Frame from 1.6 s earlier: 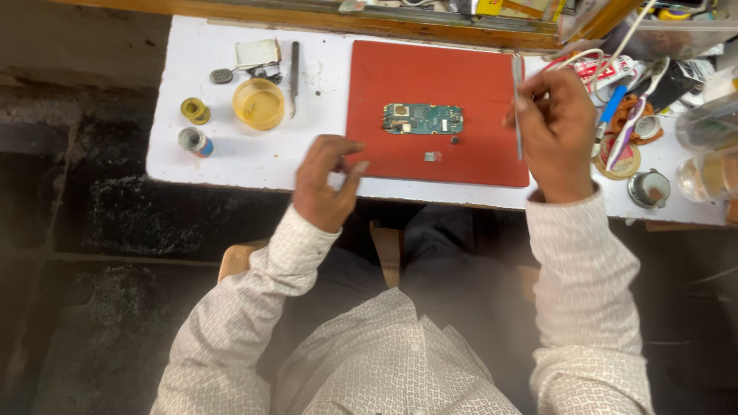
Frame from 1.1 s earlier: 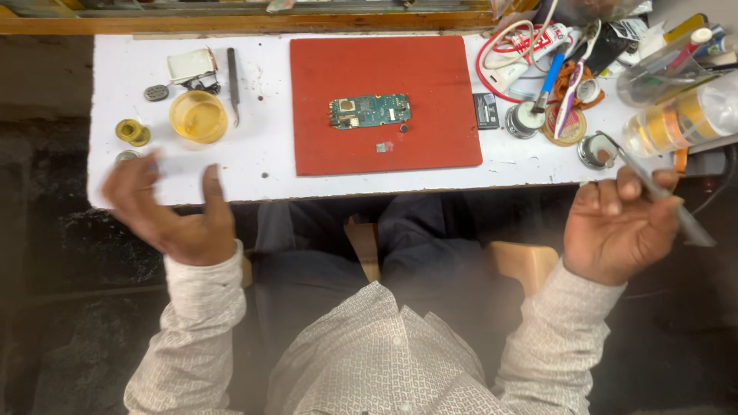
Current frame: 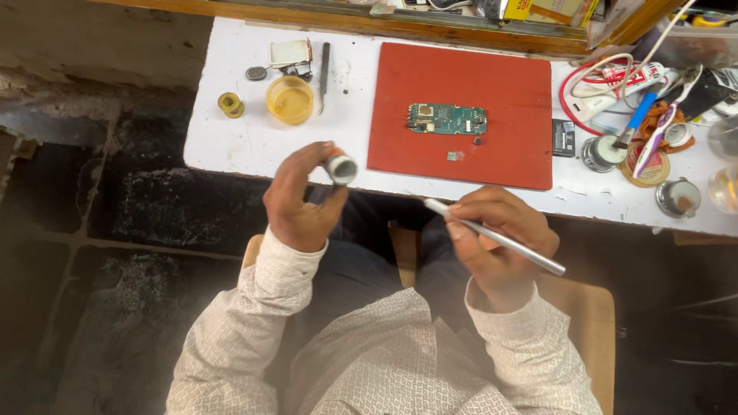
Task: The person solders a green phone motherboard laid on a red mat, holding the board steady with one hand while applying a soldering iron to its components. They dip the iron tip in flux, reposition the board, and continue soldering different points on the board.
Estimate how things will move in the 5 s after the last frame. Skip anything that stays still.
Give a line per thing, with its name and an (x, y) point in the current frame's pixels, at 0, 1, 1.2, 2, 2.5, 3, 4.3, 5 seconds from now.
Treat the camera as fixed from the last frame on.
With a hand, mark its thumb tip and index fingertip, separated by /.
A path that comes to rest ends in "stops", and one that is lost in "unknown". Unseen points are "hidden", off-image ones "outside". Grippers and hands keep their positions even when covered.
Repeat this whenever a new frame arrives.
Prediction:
silver craft knife: (489, 234) (472, 176) (478, 174) (472, 174) (453, 175) (423, 166) (509, 208) (472, 206)
small grey spool with blue label: (339, 166) (348, 165) (280, 145) (236, 129) stops
round yellow flux tub: (289, 100) (289, 100) (289, 100) (289, 100) (356, 121) (378, 142) (294, 112) (294, 112)
left hand: (338, 181)/(325, 151) (348, 179)/(336, 151) (297, 154)/(274, 138) (332, 122)/(249, 74) (369, 147)/(329, 92) (387, 169)/(358, 110) (378, 165)/(377, 144) (428, 181)/(437, 163)
right hand: (454, 220)/(461, 208) (468, 174)/(463, 169) (472, 173)/(467, 166) (466, 170)/(459, 162) (430, 166)/(436, 156) (400, 154)/(406, 144) (495, 195)/(503, 187) (465, 200)/(466, 192)

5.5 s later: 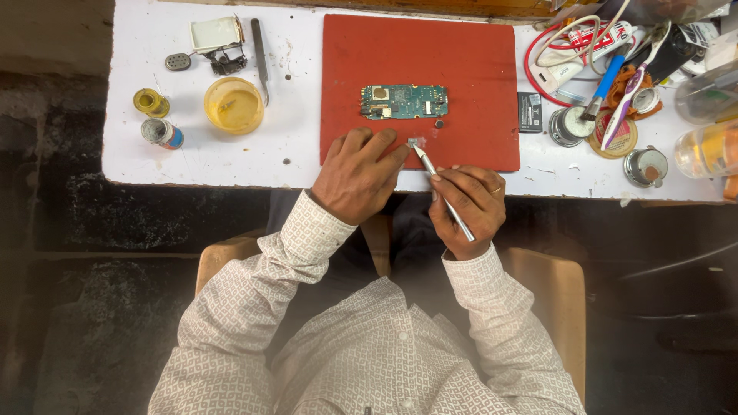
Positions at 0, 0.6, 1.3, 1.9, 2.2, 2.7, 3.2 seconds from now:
left hand: (394, 168)/(403, 146) (394, 168)/(403, 146) (394, 166)/(402, 146) (407, 134)/(395, 133) stops
right hand: (434, 183)/(434, 176) (433, 183)/(433, 173) (436, 186)/(436, 174) (439, 185)/(438, 174) (440, 186)/(440, 174) (447, 180)/(448, 170) (444, 180)/(443, 169)

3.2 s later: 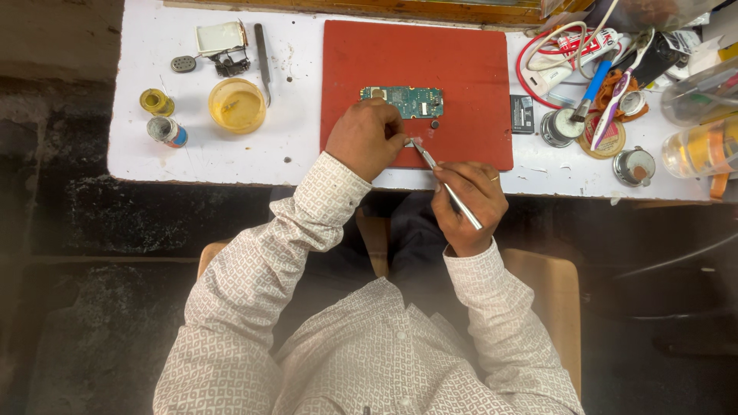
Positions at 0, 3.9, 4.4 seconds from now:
silver craft knife: (446, 184) (512, 87) (512, 87)
left hand: (401, 136)/(394, 135) (365, 188)/(361, 183) (405, 177)/(404, 161)

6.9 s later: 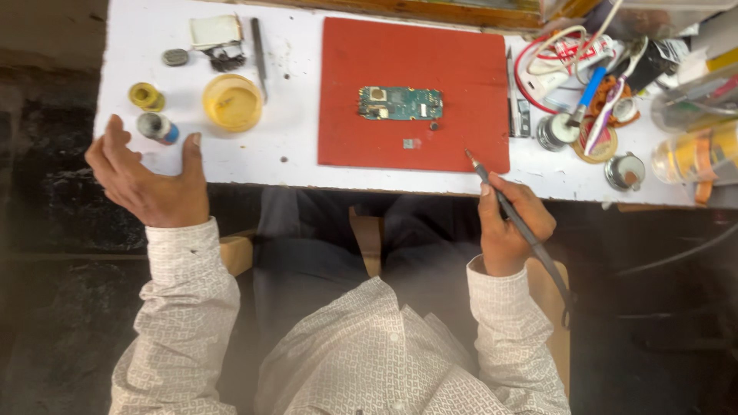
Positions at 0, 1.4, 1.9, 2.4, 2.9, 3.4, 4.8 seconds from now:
small yellow solder wire spool: (146, 97) (151, 94) (233, 138) (358, 171) stops
dark corded soldering iron: (513, 216) (553, 207) (479, 183) (452, 182) stops
left hand: (196, 145)/(118, 121) (171, 100)/(156, 53) (248, 140)/(248, 115) (374, 176)/(371, 155) stops
right hand: (489, 182)/(496, 174) (551, 191)/(537, 181) (503, 188)/(490, 177) (462, 181)/(451, 170) (458, 182)/(448, 171) stops

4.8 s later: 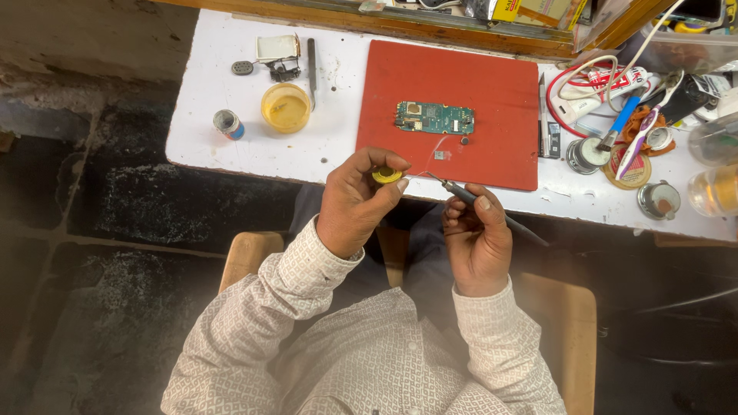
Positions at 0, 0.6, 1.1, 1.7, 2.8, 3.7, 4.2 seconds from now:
small yellow solder wire spool: (387, 174) (170, 100) (185, 82) (194, 88) stops
dark corded soldering iron: (475, 202) (484, 196) (566, 127) (566, 124) (521, 202) (501, 201) (497, 203)
left hand: (401, 184)/(401, 166) (205, 92)/(176, 73) (213, 63)/(187, 52) (182, 67)/(172, 61) (416, 177)/(418, 169) (428, 180)/(430, 164) (429, 179)/(429, 164)
right hand: (483, 201)/(473, 190) (492, 197)/(487, 184) (542, 112)/(545, 105) (536, 112)/(539, 103) (489, 186)/(498, 177) (473, 185)/(474, 178) (469, 186)/(471, 177)

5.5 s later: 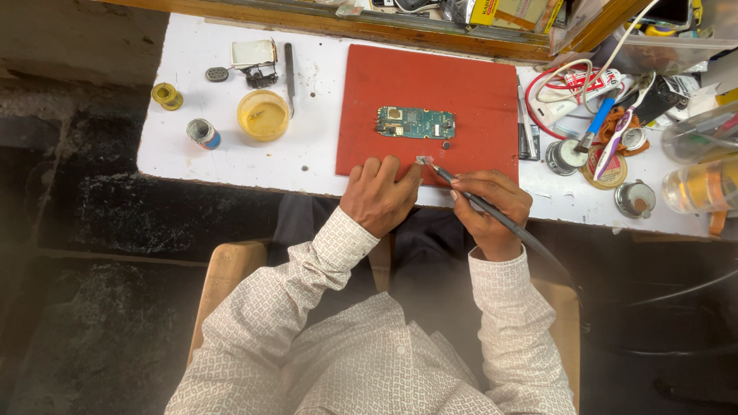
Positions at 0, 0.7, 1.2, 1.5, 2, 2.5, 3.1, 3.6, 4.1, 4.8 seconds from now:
left hand: (411, 180)/(413, 166) (412, 179)/(413, 165) (412, 180)/(414, 166) (412, 170)/(408, 163) (418, 153)/(402, 144) (417, 155)/(399, 147) (417, 155)/(397, 147) (417, 154)/(398, 146) (417, 153)/(400, 144) (409, 154)/(401, 152)

